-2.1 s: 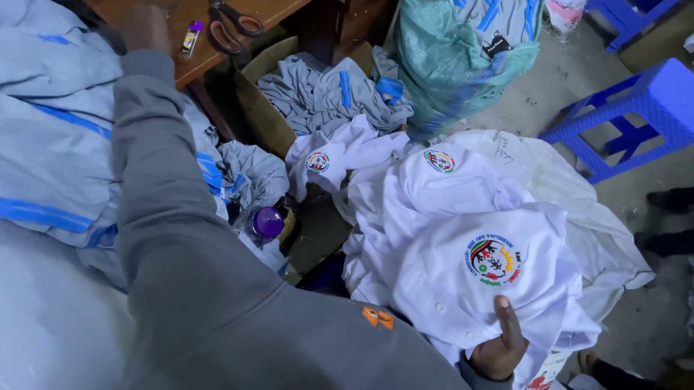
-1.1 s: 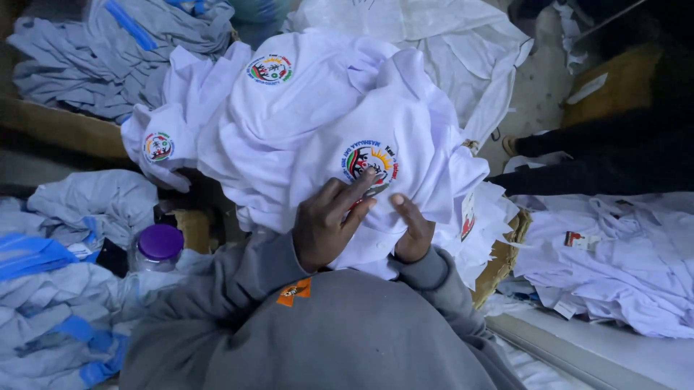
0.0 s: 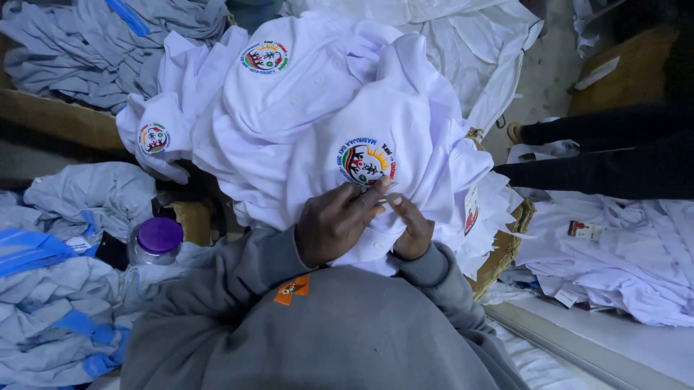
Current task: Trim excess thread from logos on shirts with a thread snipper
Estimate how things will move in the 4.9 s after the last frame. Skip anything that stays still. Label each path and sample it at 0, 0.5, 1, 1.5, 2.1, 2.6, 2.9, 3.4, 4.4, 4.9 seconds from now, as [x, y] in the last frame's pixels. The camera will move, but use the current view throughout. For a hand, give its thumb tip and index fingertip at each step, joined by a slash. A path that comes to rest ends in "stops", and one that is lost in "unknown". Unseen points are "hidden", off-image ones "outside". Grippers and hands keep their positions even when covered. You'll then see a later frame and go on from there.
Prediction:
red thread snipper: [380, 199] [375, 190] [374, 190] [371, 189] [372, 191] [372, 191] [371, 191] [376, 191] [371, 183] [380, 179]
left hand: [381, 207]/[390, 183] [370, 199]/[378, 171] [370, 199]/[378, 173] [369, 198]/[379, 171] [367, 200]/[374, 175] [367, 200]/[378, 175] [369, 199]/[377, 174] [371, 198]/[379, 176] [369, 190]/[376, 168] [370, 191]/[384, 171]
right hand: [387, 209]/[398, 193] [403, 211]/[397, 196] [404, 210]/[397, 194] [402, 211]/[395, 194] [402, 210]/[395, 192] [402, 211]/[396, 192] [400, 209]/[396, 191] [399, 211]/[396, 194] [397, 198]/[373, 171] [398, 202]/[377, 177]

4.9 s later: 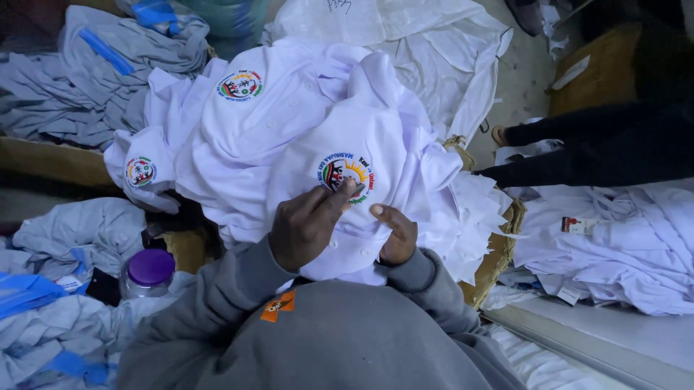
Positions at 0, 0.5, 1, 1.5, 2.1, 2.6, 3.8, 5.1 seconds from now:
red thread snipper: [354, 191] [352, 173] [350, 154] [186, 127] [40, 102] [86, 181] [337, 227] [360, 184]
white polo shirt with round logo: [346, 178] [346, 168] [391, 160] [431, 12] [73, 73] [132, 173] stops
white polo shirt with round logo: [240, 86] [240, 86] [240, 86] [240, 86] [224, 76] [264, 84] [380, 180] [358, 165]
left hand: [346, 203]/[356, 183] [296, 129]/[293, 106] [378, 174]/[387, 169] outside [61, 84]/[43, 76] [89, 185]/[92, 188] [362, 219]/[347, 229] [362, 193]/[365, 168]
right hand: [379, 212]/[357, 190] [372, 209]/[347, 192] [419, 148]/[391, 129] [498, 165]/[486, 143] [328, 162]/[329, 137] [374, 226]/[380, 230] [434, 200]/[440, 158] [384, 159]/[395, 133]

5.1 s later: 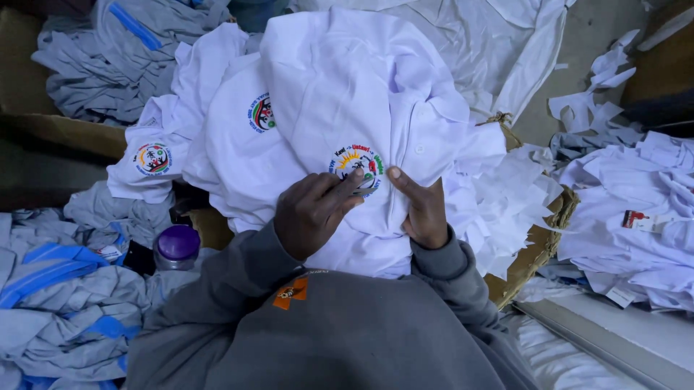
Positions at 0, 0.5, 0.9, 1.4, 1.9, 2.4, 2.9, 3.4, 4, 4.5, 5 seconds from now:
red thread snipper: [359, 191] [359, 190] [359, 190] [358, 183] [357, 182] [357, 185] [344, 166] [349, 164] [356, 163] [349, 172] [336, 172]
left hand: [362, 200]/[364, 174] [358, 197]/[361, 173] [355, 199]/[363, 184] [355, 191]/[358, 172] [354, 188]/[358, 168] [357, 191]/[361, 168] [351, 179]/[366, 163] [357, 181]/[370, 171] [364, 180]/[370, 166] [351, 182]/[354, 166] [352, 189]/[354, 172]
right hand: [385, 165]/[404, 131] [393, 171]/[405, 138] [398, 179]/[402, 149] [396, 175]/[394, 141] [397, 180]/[395, 147] [398, 176]/[400, 139] [399, 177]/[401, 144] [401, 179]/[402, 148] [394, 173]/[407, 139] [396, 170]/[403, 133] [397, 175]/[397, 145]

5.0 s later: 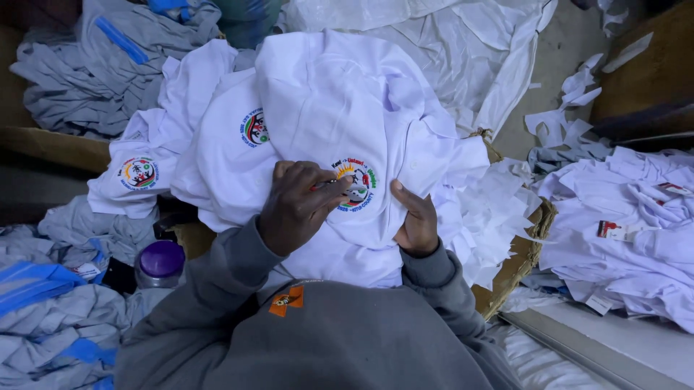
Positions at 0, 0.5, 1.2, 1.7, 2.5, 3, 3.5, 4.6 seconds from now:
red thread snipper: [332, 183] [349, 194] [351, 193] [352, 190] [347, 202] [342, 195] [330, 242] [360, 188]
white polo shirt with round logo: [350, 184] [352, 184] [350, 183] [349, 182] [351, 182] [348, 185] [341, 189] [368, 168]
left hand: [348, 200]/[350, 183] [351, 200]/[353, 185] [349, 197]/[350, 187] [351, 191]/[355, 182] [343, 206]/[345, 190] [337, 200]/[341, 186] [348, 272]/[353, 250] [366, 196]/[364, 167]
right hand: [390, 186]/[390, 157] [392, 183]/[391, 149] [389, 183]/[383, 153] [390, 187]/[381, 158] [380, 205]/[382, 170] [383, 214]/[380, 185] [382, 227]/[375, 208] [382, 221]/[395, 205]

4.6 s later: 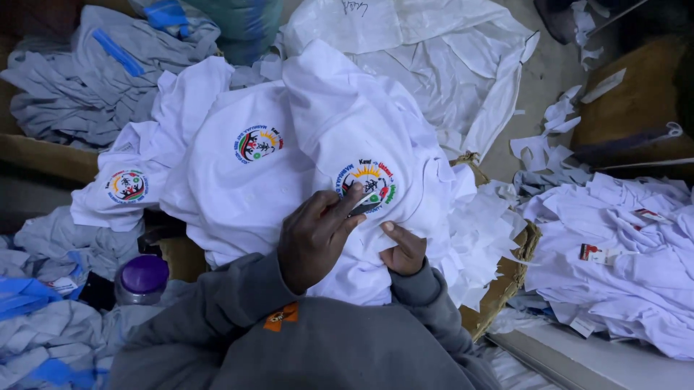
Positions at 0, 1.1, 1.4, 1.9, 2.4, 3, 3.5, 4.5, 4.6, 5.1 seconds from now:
red thread snipper: [359, 209] [357, 200] [358, 198] [360, 205] [362, 205] [351, 193] [350, 191] [349, 187] [349, 187] [332, 179]
left hand: [364, 216]/[364, 188] [355, 208]/[358, 188] [356, 206]/[359, 188] [361, 211]/[361, 189] [361, 210]/[366, 187] [348, 204]/[358, 196] [348, 196]/[357, 182] [355, 197]/[365, 187] [356, 199]/[366, 187] [351, 193]/[365, 189]
right hand: [376, 240]/[389, 225] [389, 232]/[374, 236] [389, 233]/[374, 238] [391, 234]/[379, 238] [392, 233]/[384, 233] [388, 234]/[384, 229] [384, 234]/[384, 223] [383, 234]/[387, 209] [383, 230]/[387, 204] [383, 230]/[387, 196]

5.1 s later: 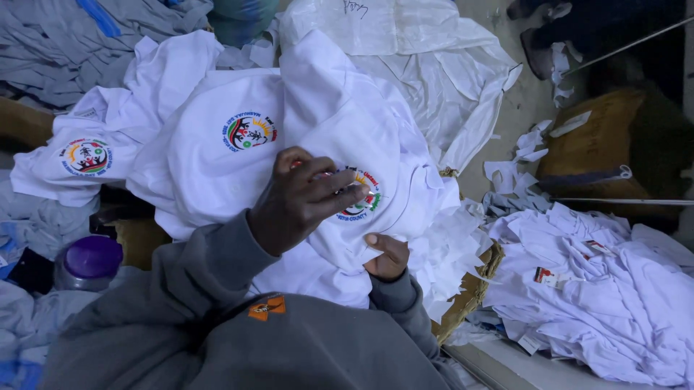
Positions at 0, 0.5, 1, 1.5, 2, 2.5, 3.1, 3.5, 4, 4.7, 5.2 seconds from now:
red thread snipper: [331, 178] [348, 180] [355, 195] [358, 196] [355, 202] [359, 206] [361, 204] [361, 205] [356, 195] stops
left hand: [348, 194]/[364, 192] [355, 199]/[365, 192] [347, 197]/[355, 188] [351, 197]/[357, 193] [352, 205]/[358, 187] [357, 210]/[365, 187] [361, 208]/[367, 185] [363, 207]/[369, 186] stops
right hand: [370, 236]/[380, 202] [376, 228]/[375, 196] [376, 230]/[378, 202] [371, 232]/[375, 200] [373, 239]/[364, 231] [365, 248]/[366, 238] [362, 257]/[364, 241] [360, 252]/[362, 236] [374, 255]/[376, 239] [380, 260]/[380, 244] [381, 261]/[381, 244]

